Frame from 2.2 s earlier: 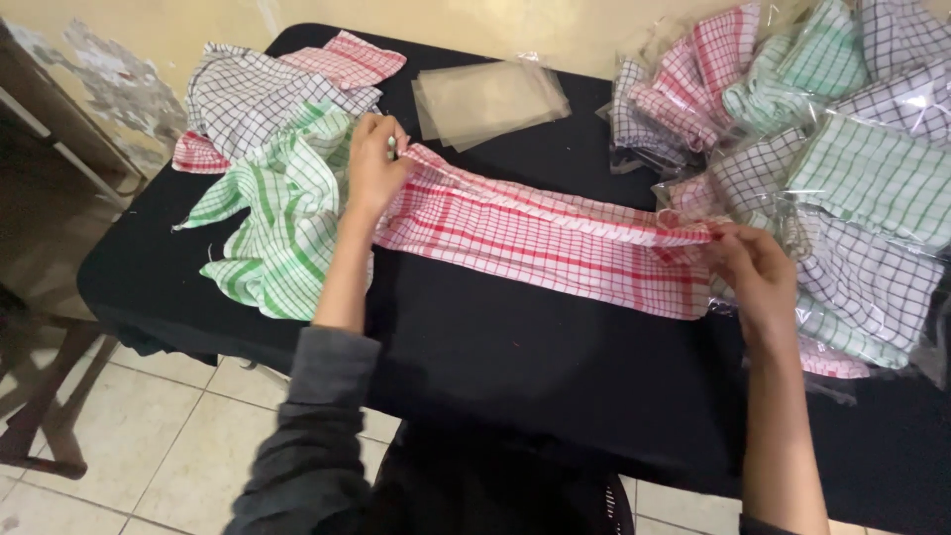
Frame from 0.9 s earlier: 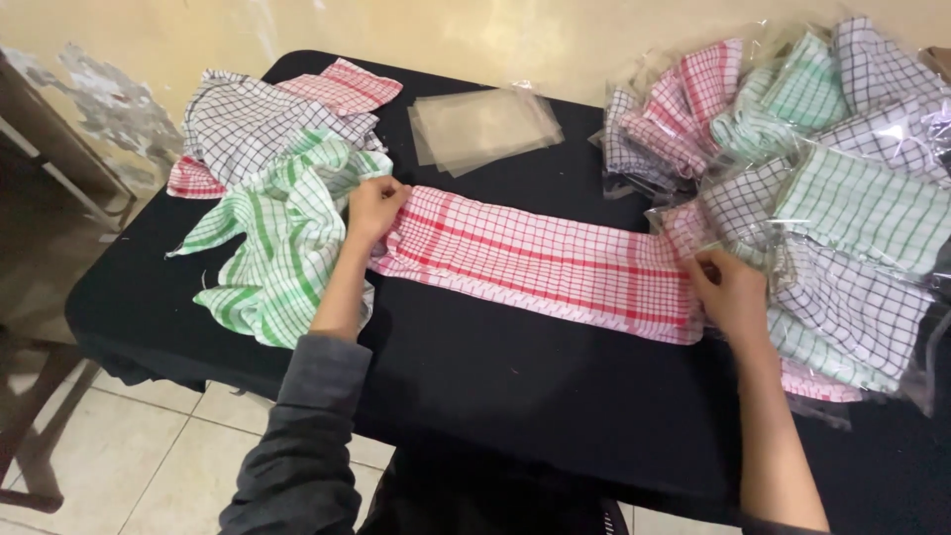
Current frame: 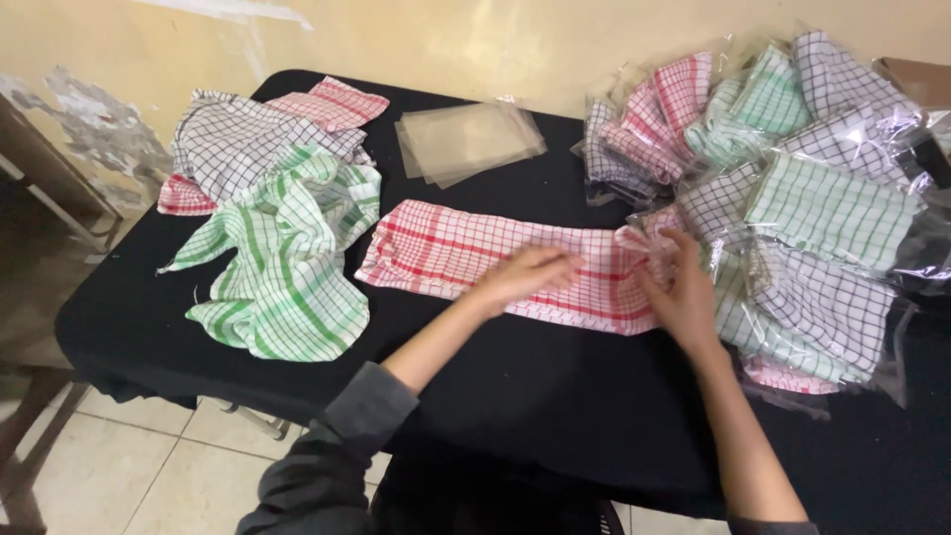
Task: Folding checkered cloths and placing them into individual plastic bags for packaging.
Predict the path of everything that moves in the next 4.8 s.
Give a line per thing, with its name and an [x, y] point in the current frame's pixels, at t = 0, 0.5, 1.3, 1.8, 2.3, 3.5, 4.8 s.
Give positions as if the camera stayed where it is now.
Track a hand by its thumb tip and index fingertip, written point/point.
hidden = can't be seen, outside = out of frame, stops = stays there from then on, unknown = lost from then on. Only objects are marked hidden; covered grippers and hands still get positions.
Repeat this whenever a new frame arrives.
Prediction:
red and white checkered cloth: [513, 267] [489, 263] [479, 263] [478, 264] [479, 262] [542, 264] [510, 264]
left hand: [580, 255]/[582, 261] [578, 262]/[579, 225] [539, 251]/[545, 223] [544, 266]/[533, 216] [546, 269]/[551, 224] [567, 265]/[569, 245] [554, 254]/[560, 244]
right hand: [637, 271]/[666, 229] [574, 309]/[589, 253] [578, 304]/[575, 271] [571, 313]/[569, 275] [572, 314]/[570, 279] [650, 268]/[664, 259] [575, 308]/[584, 250]

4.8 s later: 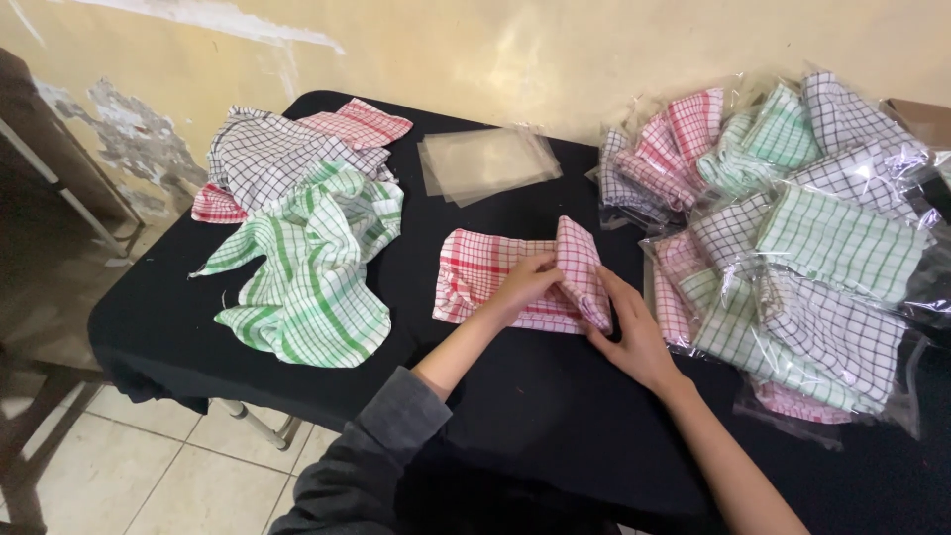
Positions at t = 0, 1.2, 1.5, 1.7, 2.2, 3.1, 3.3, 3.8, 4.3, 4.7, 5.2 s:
red and white checkered cloth: [523, 279] [515, 279] [517, 279] [518, 281] [519, 283] [553, 289] [555, 288] [550, 286] [548, 286] [556, 292] [551, 295]
left hand: [565, 273]/[572, 263] [565, 295]/[555, 240] [566, 327]/[562, 268] [568, 331]/[560, 271] [461, 219]/[461, 210] [526, 236]/[525, 249] [529, 256]/[525, 255] [526, 253]/[524, 246] [526, 252]/[517, 237] [529, 276]/[520, 262] [469, 204]/[461, 185]
right hand: [586, 324]/[596, 268] [569, 336]/[569, 291] [566, 341]/[565, 292] [590, 312]/[594, 280] [575, 315]/[600, 308] [577, 331]/[583, 280] [572, 332]/[570, 284] [553, 338]/[547, 292] [540, 357]/[532, 307] [590, 311]/[596, 277] [594, 304]/[599, 277]

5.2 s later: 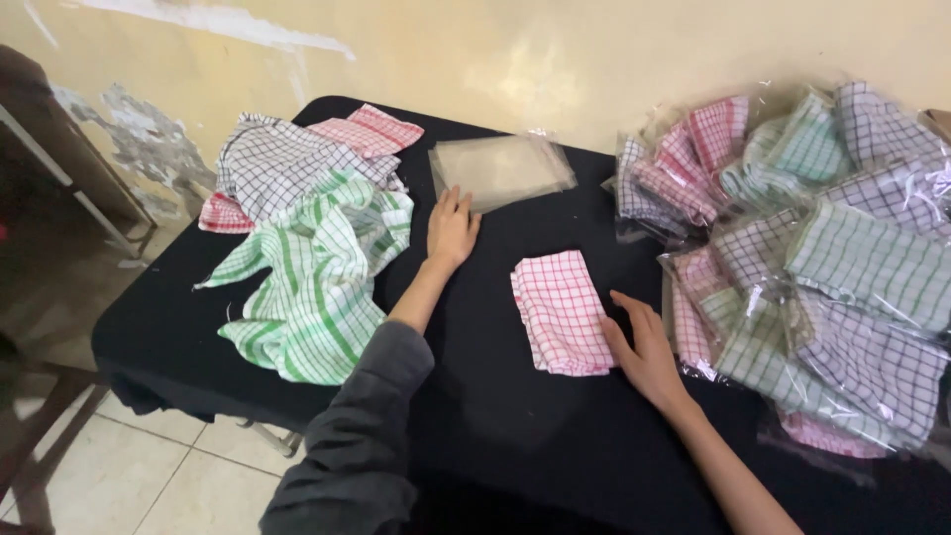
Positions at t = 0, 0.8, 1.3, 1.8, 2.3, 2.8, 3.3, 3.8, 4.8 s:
red and white checkered cloth: [563, 312] [563, 312] [563, 312] [563, 312] [563, 312] [560, 313] [617, 314] [608, 297] [593, 303]
clear plastic bag: [502, 169] [535, 211] [553, 312] [605, 281] [581, 287] [561, 252] [548, 249] [544, 249] [539, 270]
left hand: [477, 213]/[469, 193] [547, 205]/[551, 206] [576, 274]/[591, 276] [573, 285]/[600, 266] [576, 283]/[577, 278] [546, 246]/[547, 250] [532, 239]/[542, 246] [530, 240]/[540, 245] [551, 258]/[549, 257]
right hand: [605, 322]/[610, 293] [618, 302]/[677, 255] [595, 336]/[619, 311] [647, 302]/[643, 307] [689, 297]/[624, 299] [586, 337]/[596, 320] [633, 315]/[645, 302] [596, 318]/[608, 284] [613, 338]/[600, 297]

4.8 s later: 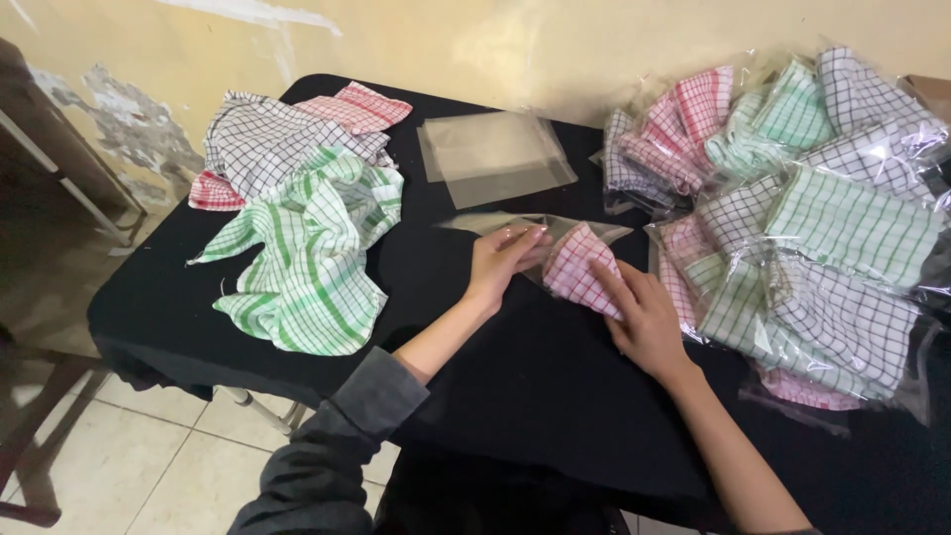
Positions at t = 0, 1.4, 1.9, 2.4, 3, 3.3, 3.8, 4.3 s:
red and white checkered cloth: [585, 270] [597, 280] [597, 277] [608, 267] [608, 263] [593, 272] stops
clear plastic bag: [532, 242] [542, 246] [527, 250] [545, 233] [545, 230] [557, 224] [576, 235] [578, 251]
left hand: [544, 229]/[542, 228] [533, 224]/[538, 239] [536, 230]/[546, 234] [546, 241]/[555, 227] [551, 248]/[553, 224] [559, 252]/[556, 223] [588, 289]/[582, 243] [596, 292]/[589, 267]
right hand: [606, 306]/[592, 265] [616, 311]/[617, 269] [614, 308]/[615, 266] [619, 296]/[625, 251] [627, 293]/[629, 252] [613, 306]/[607, 264] [607, 303]/[609, 262] [603, 299]/[618, 255]

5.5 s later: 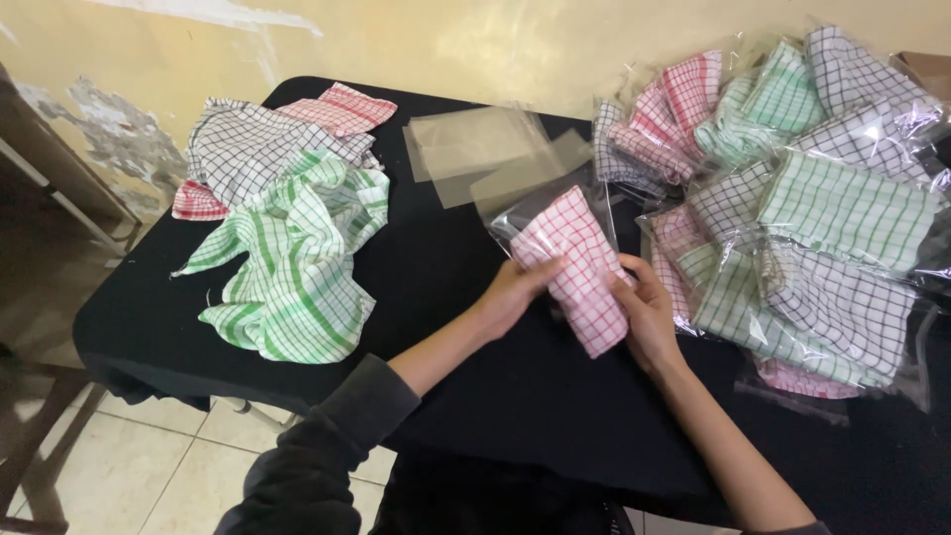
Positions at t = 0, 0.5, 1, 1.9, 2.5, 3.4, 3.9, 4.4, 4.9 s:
red and white checkered cloth: [574, 270] [560, 247] [572, 234] [552, 209] [637, 184] [887, 94] [890, 94] [894, 93] [900, 92]
clear plastic bag: [550, 223] [531, 222] [561, 219] [563, 213] [637, 184] [885, 94] [889, 94] [893, 93] [899, 92]
green and white checkered cloth: [309, 217] [309, 217] [309, 217] [309, 217] [309, 217] [309, 217] [301, 223] [329, 243] [444, 264]
green and white checkered cloth: [287, 305] [287, 305] [287, 305] [287, 305] [287, 305] [287, 305] [287, 305] [265, 309] [329, 305]
left hand: [573, 256]/[570, 247] [563, 251]/[555, 240] [564, 248]/[555, 229] [543, 242]/[532, 227] [553, 255]/[552, 237] [535, 256]/[546, 244] [424, 226]/[408, 197] [456, 221]/[459, 223] [571, 312]/[582, 290]
right hand: [611, 275]/[614, 258] [585, 286]/[583, 266] [592, 279]/[596, 257] [669, 255]/[655, 239] [698, 225]/[717, 196] [874, 149]/[898, 129] [577, 303]/[568, 279] [564, 316]/[558, 279] [578, 316]/[574, 306]

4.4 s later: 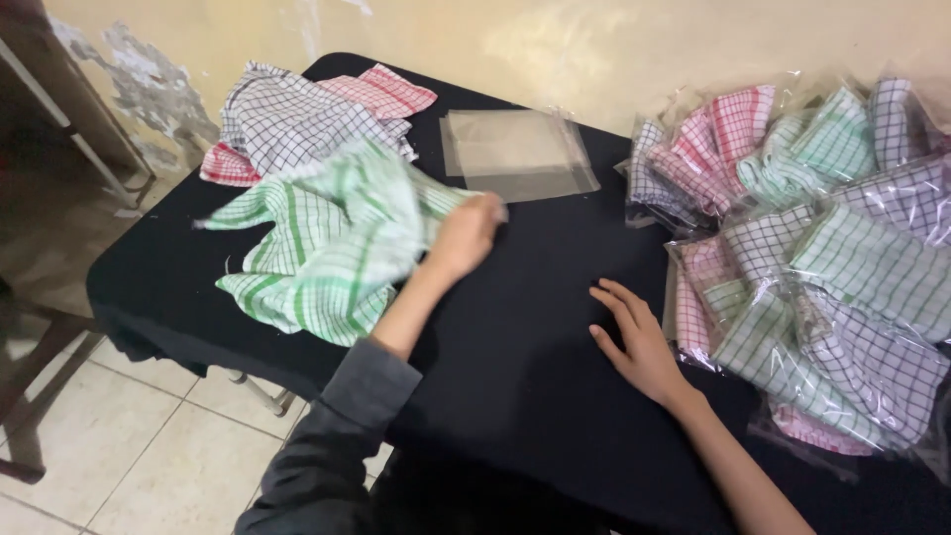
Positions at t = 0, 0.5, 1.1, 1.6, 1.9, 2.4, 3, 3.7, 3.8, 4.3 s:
green and white checkered cloth: [371, 220] [489, 257] [538, 268] [590, 274] [574, 273] [568, 279] [568, 278] [581, 288] [596, 292] [600, 311]
green and white checkered cloth: [305, 276] [374, 282] [395, 275] [367, 201] [292, 173] [346, 207] [334, 204] [340, 200] stops
left hand: [493, 216]/[495, 218] [601, 322]/[614, 301] [470, 244]/[485, 207] [291, 154]/[275, 144] [367, 138]/[293, 105] [318, 258]/[327, 209] [425, 228]/[433, 194] [596, 259]/[616, 246] [629, 293]/[658, 283] [567, 219]/[571, 217]
right hand: [593, 325]/[592, 287] [604, 327]/[602, 316] [675, 305]/[669, 294] [768, 315]/[758, 289] [755, 312]/[745, 284] [741, 312]/[731, 281] [734, 313]/[721, 284] [699, 303]/[691, 262] [670, 307]/[681, 257] [679, 318]/[667, 308]

